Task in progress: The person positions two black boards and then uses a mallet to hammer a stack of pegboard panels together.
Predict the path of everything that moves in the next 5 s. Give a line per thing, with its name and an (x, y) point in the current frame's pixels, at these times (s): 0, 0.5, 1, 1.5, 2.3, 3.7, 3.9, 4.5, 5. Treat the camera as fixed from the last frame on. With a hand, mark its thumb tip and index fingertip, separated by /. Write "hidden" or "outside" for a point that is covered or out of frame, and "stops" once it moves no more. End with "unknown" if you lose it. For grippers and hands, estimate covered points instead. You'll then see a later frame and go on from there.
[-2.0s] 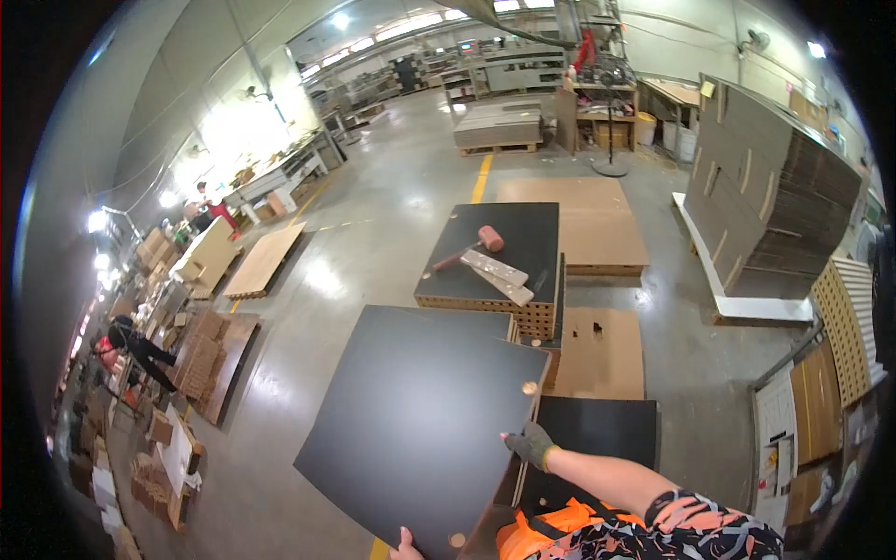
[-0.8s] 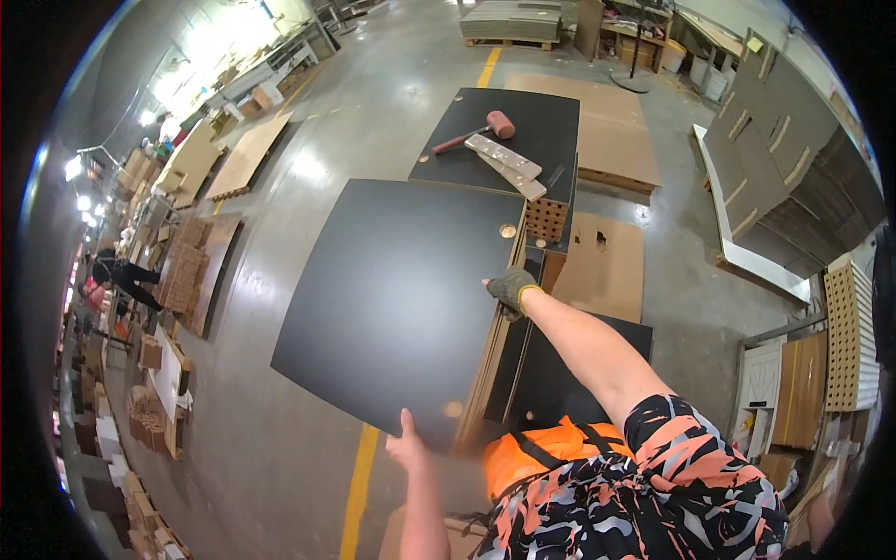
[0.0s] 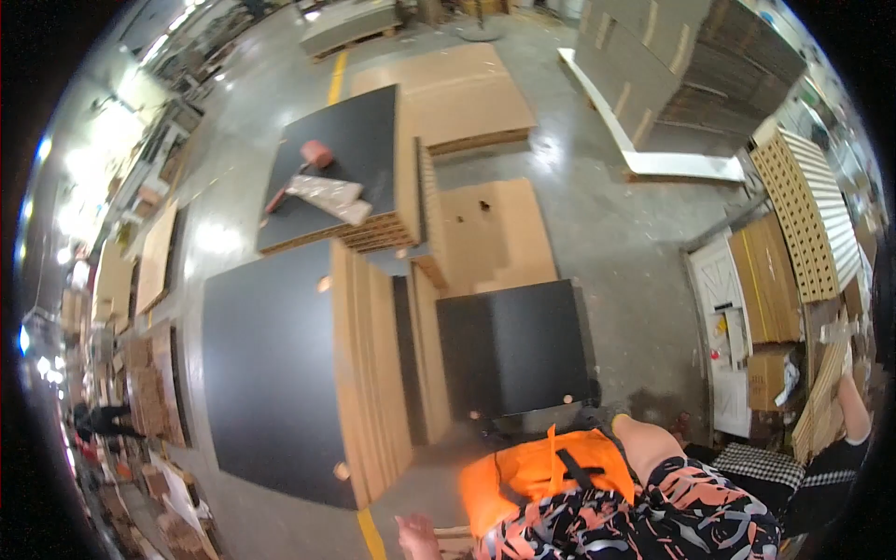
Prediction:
black board: (511, 350) (511, 350) (506, 352) (514, 363) (533, 366) (379, 453) (348, 456) (307, 445) (293, 400)
left hand: (386, 528)/(400, 522) (497, 426)/(494, 438) (514, 413)/(508, 419) (524, 428)/(517, 430) (485, 431)/(477, 434) outside outside (358, 552)/(365, 542) (315, 511)/(319, 504)
right hand: (581, 418)/(588, 418) (576, 386)/(584, 368) (532, 309)/(527, 284) (552, 321)/(552, 295) (605, 337)/(602, 346) (497, 339)/(508, 306) (423, 359)/(444, 318) (398, 360)/(413, 309) (374, 411)/(386, 379)

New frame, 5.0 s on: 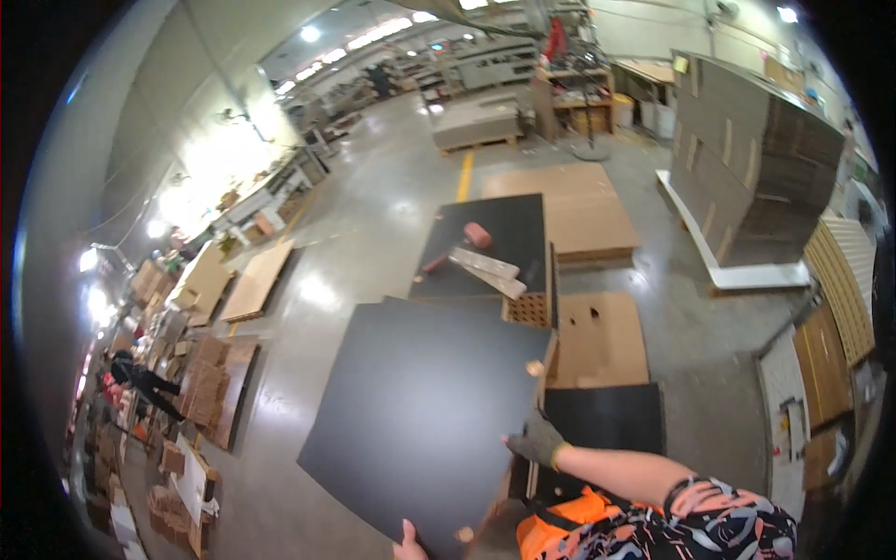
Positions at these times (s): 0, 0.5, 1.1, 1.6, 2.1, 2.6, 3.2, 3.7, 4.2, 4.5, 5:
black board: (427, 420) (416, 393) (412, 405) (409, 410) (407, 397) stops
black board: (602, 424) (602, 424) (602, 424) (602, 424) (602, 424) (602, 424) (628, 414) (649, 385) (638, 432) (642, 434) (649, 456)
left hand: (409, 522)/(407, 521) (412, 496)/(415, 507) (442, 505)/(435, 517) (454, 508)/(455, 517) (451, 542)/(464, 541) (574, 536)/(547, 542) (595, 540)/(579, 540) (581, 520)/(556, 521) (577, 467)/(563, 483) (573, 471)/(558, 489) (575, 485)/(563, 507)
right hand: (508, 439)/(522, 417) (492, 397)/(510, 381) (496, 396)/(510, 380) (495, 395)/(504, 385) (542, 432)/(556, 412) (666, 499)/(673, 496) (647, 483)/(650, 482) (684, 473)/(687, 473) (708, 468)/(706, 476) (699, 454)/(703, 459) (692, 449)/(700, 457)

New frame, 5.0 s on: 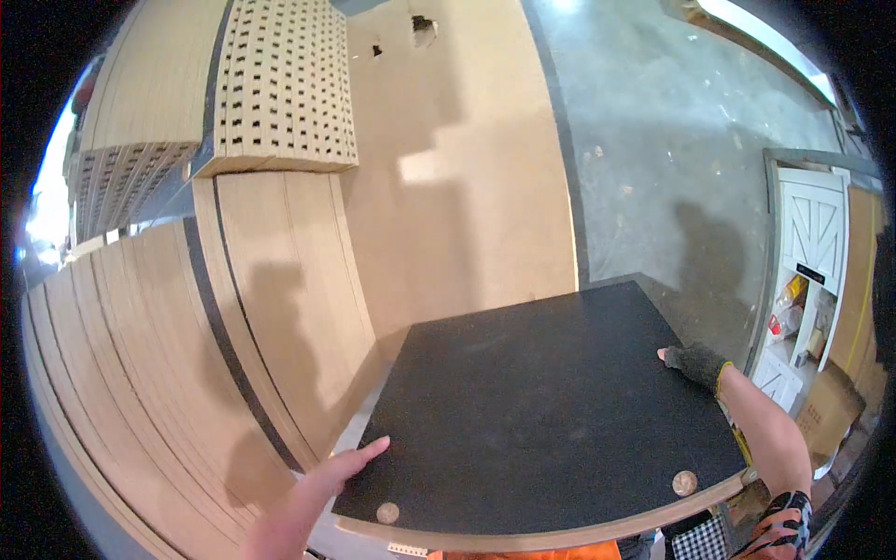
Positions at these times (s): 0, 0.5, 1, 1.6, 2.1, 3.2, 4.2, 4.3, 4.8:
black board: (539, 413) (516, 404) (518, 414) (483, 440) (141, 494) (152, 441) (130, 412) stops
left hand: (387, 440)/(388, 458) (381, 399)/(388, 417) (396, 415)/(398, 421) outside outside outside/(243, 554) (178, 527)/(206, 518) stops
right hand: (659, 354)/(673, 357) (655, 330)/(664, 340) (654, 350)/(656, 337) (809, 364)/(816, 346) unknown

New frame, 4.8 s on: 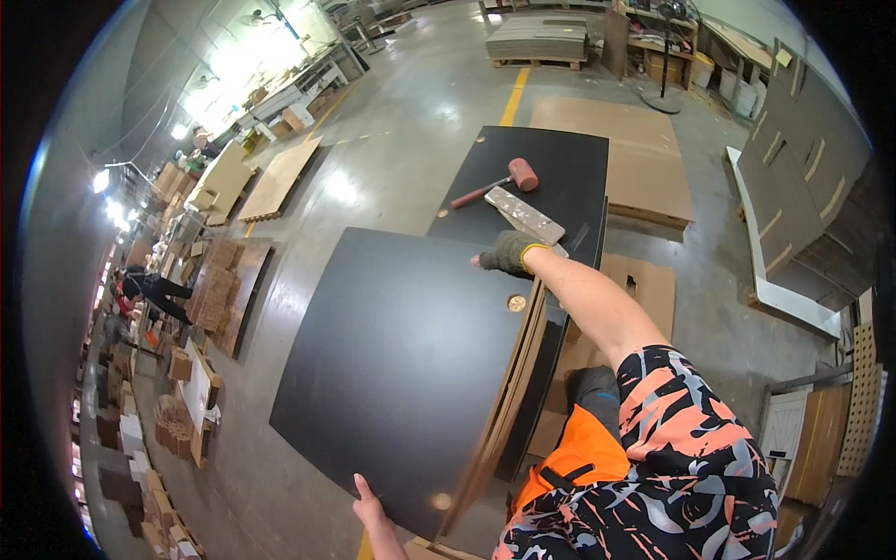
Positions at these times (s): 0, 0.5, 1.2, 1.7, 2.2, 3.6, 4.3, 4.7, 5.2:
red rubber mallet: (505, 181) (505, 181) (505, 181) (505, 181) (505, 181) (515, 177) (486, 355) (388, 404) (418, 387)
flat metal plates: (525, 216) (525, 216) (527, 223) (512, 221) (513, 223) (552, 227) stops
left hand: (357, 475)/(371, 483) (355, 472)/(373, 475) (364, 458)/(337, 467) (470, 345)/(440, 323) (473, 347)/(443, 326) (483, 340)/(449, 322) (452, 400)/(428, 390) outside outside
right hand: (477, 265)/(503, 257) (479, 259)/(506, 257) (542, 247)/(559, 230) (530, 258)/(538, 228) (546, 250)/(542, 223) (515, 176)/(511, 172) (522, 357)/(510, 322) (406, 385)/(391, 374) (434, 375)/(420, 353)

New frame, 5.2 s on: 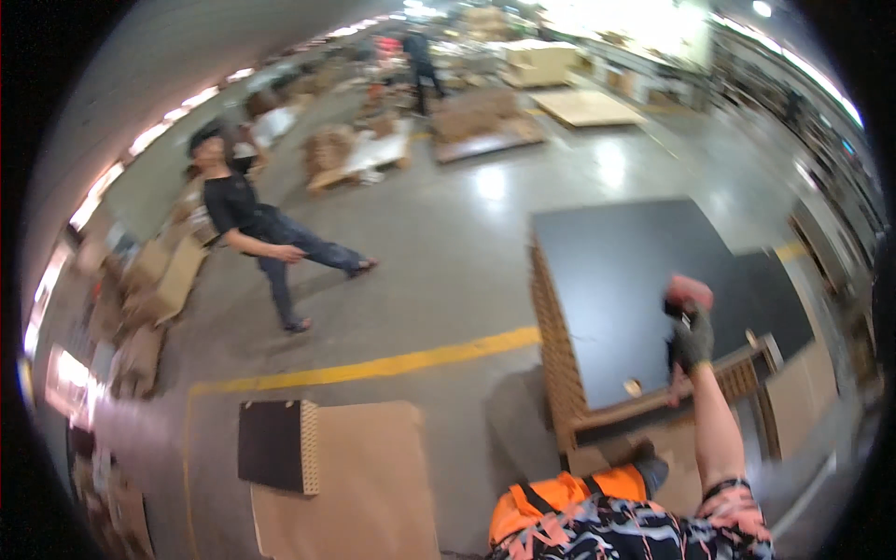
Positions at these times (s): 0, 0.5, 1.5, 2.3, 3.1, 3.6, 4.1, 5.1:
black board: (633, 294) (633, 294) (633, 294) (633, 294) (638, 309) (642, 312) stops
red rubber mallet: (686, 316) (679, 325) (685, 321) (709, 306) stops
left hand: (432, 558)/outside (414, 548)/(432, 556) (402, 476)/(407, 478) (428, 325)/(427, 329) (548, 208)/(549, 223) (550, 224)/(553, 235) (546, 230)/(548, 239) (622, 236)/(614, 250)
right hand: (680, 325)/(686, 305) (672, 330)/(680, 316) (682, 330)/(695, 317) (688, 335)/(709, 326) (623, 412)/(625, 426) (615, 401)/(602, 416) (594, 396)/(598, 411) (678, 387)/(686, 392)

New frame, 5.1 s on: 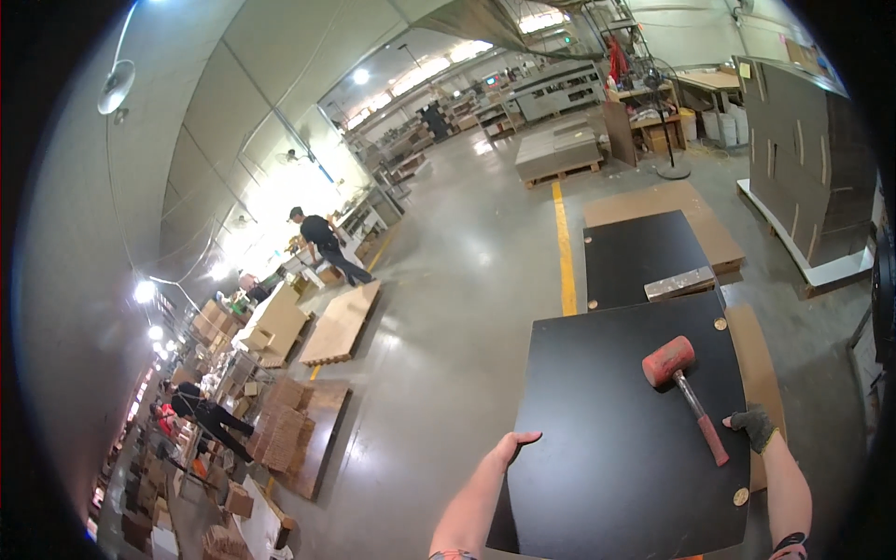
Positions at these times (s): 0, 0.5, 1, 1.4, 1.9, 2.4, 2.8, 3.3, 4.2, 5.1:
left hand: (544, 432)/(545, 441) (536, 438)/(541, 446) (541, 437)/(541, 440) (538, 428)/(541, 431) (514, 511)/(513, 515) (514, 507)/(516, 516) (524, 506)/(529, 513) (524, 504)/(531, 508) (502, 493)/(527, 494) (520, 445)/(529, 450)
right hand: (728, 425)/(731, 412) (731, 431)/(730, 409) (732, 423)/(733, 415) (719, 423)/(725, 424) (726, 522)/(723, 517) (723, 520)/(727, 505) (729, 519)/(730, 505) (742, 499)/(739, 498) (745, 508)/(740, 493) (734, 442)/(730, 444)

